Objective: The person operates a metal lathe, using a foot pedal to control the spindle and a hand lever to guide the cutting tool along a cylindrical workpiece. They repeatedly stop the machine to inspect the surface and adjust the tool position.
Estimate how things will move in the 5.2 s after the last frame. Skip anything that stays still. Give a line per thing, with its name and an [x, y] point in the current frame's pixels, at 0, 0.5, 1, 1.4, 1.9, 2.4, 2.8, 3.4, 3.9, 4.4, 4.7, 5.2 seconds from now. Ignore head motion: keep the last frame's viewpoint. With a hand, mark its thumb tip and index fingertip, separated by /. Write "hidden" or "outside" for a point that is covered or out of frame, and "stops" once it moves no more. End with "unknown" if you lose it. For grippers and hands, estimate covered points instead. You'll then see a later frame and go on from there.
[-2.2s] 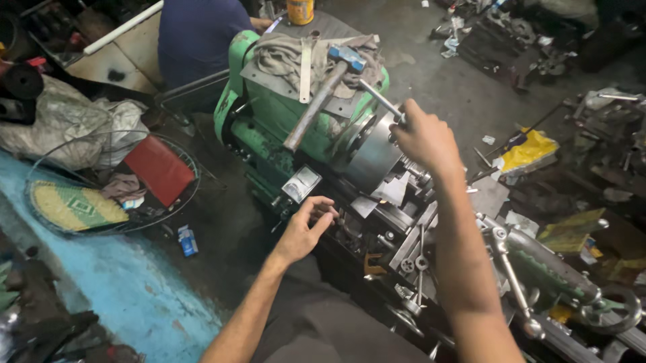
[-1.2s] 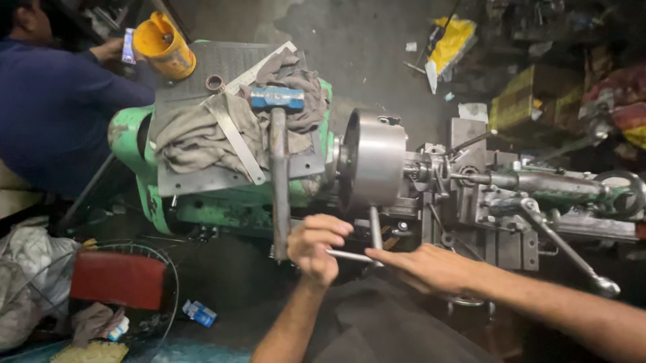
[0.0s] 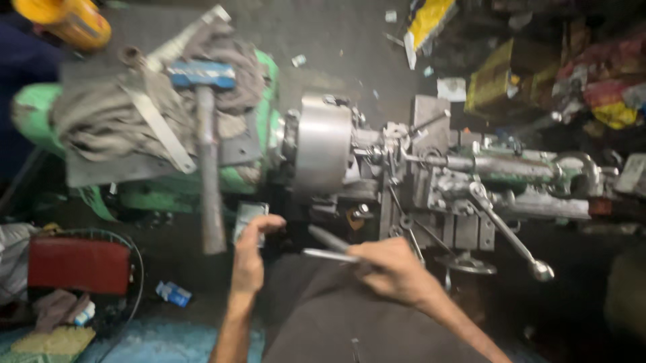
steel T-handle chuck key: [341, 250] [598, 226] [574, 241] [568, 233] [567, 235] [568, 238] [567, 236] [567, 235] [570, 239] [568, 238] [562, 237] [558, 236]
left hand: [264, 231]/[275, 223] [251, 222]/[235, 217] [254, 230]/[226, 216] [255, 229]/[230, 213] [256, 230]/[229, 215] [263, 237]/[229, 212] [265, 235]/[231, 210] [276, 239]/[268, 219] [270, 237]/[270, 217] [331, 226]/[325, 210] [345, 184]/[349, 186] [355, 181]/[360, 188]
right hand: [363, 270]/[354, 254] [583, 249]/[591, 257] [570, 233]/[582, 244] [564, 224]/[576, 235] [566, 228]/[575, 236] [565, 235]/[572, 240] [564, 232]/[572, 237] [562, 229]/[574, 236] [560, 231]/[570, 238] [552, 236]/[559, 240] [545, 228]/[555, 234] [541, 225]/[551, 233]

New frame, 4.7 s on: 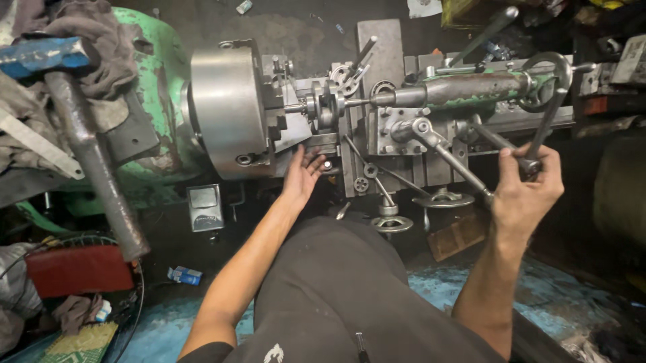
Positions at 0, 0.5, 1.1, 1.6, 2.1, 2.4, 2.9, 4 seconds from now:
white sheet of paper: [294, 129] [297, 134] [299, 137] [308, 129] [311, 132] [318, 130] [326, 126] [331, 106]
left hand: [300, 144]/[307, 145] [313, 138]/[321, 144] [307, 148]/[318, 153] [328, 136]/[334, 137] [334, 165]/[336, 169] [315, 141]/[302, 126] [331, 143]/[315, 120] [304, 129]/[317, 106]

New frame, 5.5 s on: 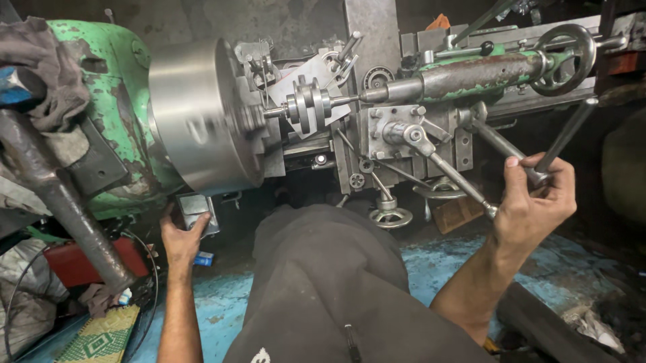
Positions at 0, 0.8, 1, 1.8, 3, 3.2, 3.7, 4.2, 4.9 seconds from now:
steel T-handle chuck key: [527, 169] [526, 168] [526, 167] [528, 167] [548, 179] [403, 247] [255, 231] [237, 190] hidden
left hand: [207, 214]/[174, 201] [218, 215]/[176, 206] [222, 209]/[182, 207] [223, 209]/[177, 205] [233, 218]/[199, 207] [241, 256]/[265, 222] [266, 231]/[261, 225] [209, 199]/[214, 181] [250, 188]/[241, 179]
right hand: [515, 159]/[523, 167] [513, 158]/[520, 166] [512, 158]/[521, 166] [511, 157]/[519, 165] [521, 173]/[535, 173] [406, 240]/[395, 234] [504, 285]/[469, 246] [571, 68]/[601, 48] [571, 56]/[612, 41]

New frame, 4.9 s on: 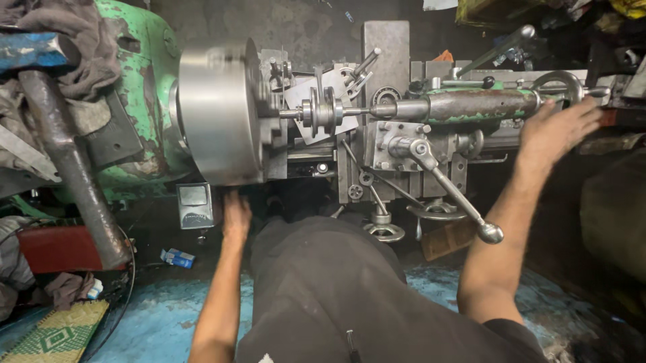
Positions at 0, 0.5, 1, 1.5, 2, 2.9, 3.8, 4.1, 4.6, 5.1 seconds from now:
left hand: [249, 188]/[241, 178] [187, 211]/[177, 204] [203, 212]/[180, 204] [214, 216]/[187, 200] [214, 214]/[189, 199] [226, 211]/[190, 193] [219, 206]/[182, 194] [284, 209]/[280, 189] [311, 114]/[291, 79] [310, 98]/[301, 92]
right hand: [561, 100]/[596, 91] [479, 87]/[469, 82] [479, 88]/[470, 85] [479, 89]/[470, 86] [480, 89]/[471, 87] [481, 89]/[474, 85] [478, 88]/[471, 83] [475, 74]/[470, 64] [295, 124]/[301, 102] [274, 98]/[290, 98]

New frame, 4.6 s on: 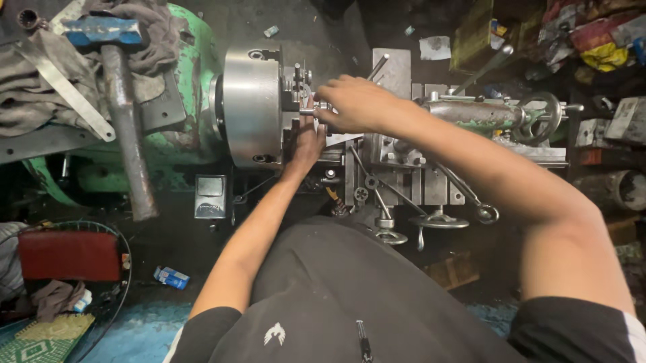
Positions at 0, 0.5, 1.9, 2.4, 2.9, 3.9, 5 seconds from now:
round steel lathe chuck: [254, 107] [254, 107] [254, 107] [254, 107] [254, 107] [252, 114] [249, 120]
left hand: [325, 119]/[310, 87] [324, 106]/[317, 100] [311, 122]/[301, 99] [335, 116]/[304, 83] [339, 113]/[302, 77] [284, 168]/[281, 162] [289, 174]/[289, 176]
right hand: [314, 115]/[320, 100] [295, 99]/[308, 102] [313, 88]/[310, 89] [309, 90]/[309, 90] [306, 85]/[318, 90] [458, 98]/[454, 96] [458, 107]/[454, 104]

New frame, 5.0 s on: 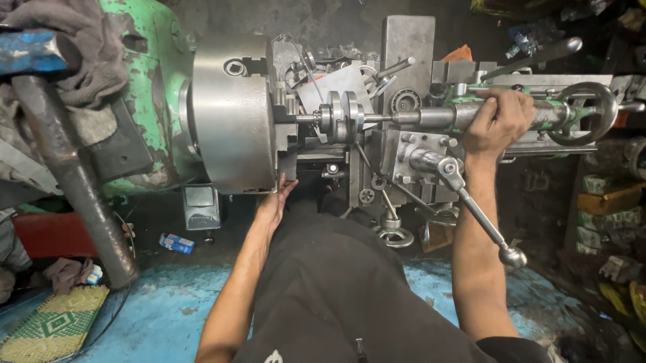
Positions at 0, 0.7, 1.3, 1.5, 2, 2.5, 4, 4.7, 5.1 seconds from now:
left hand: [286, 169]/[286, 170] [283, 169]/[280, 168] [287, 178]/[280, 171] [286, 186]/[276, 183] [256, 216]/[251, 205] [187, 208]/[178, 205] [269, 194]/[256, 182] [277, 172]/[274, 163] [277, 172]/[272, 163]

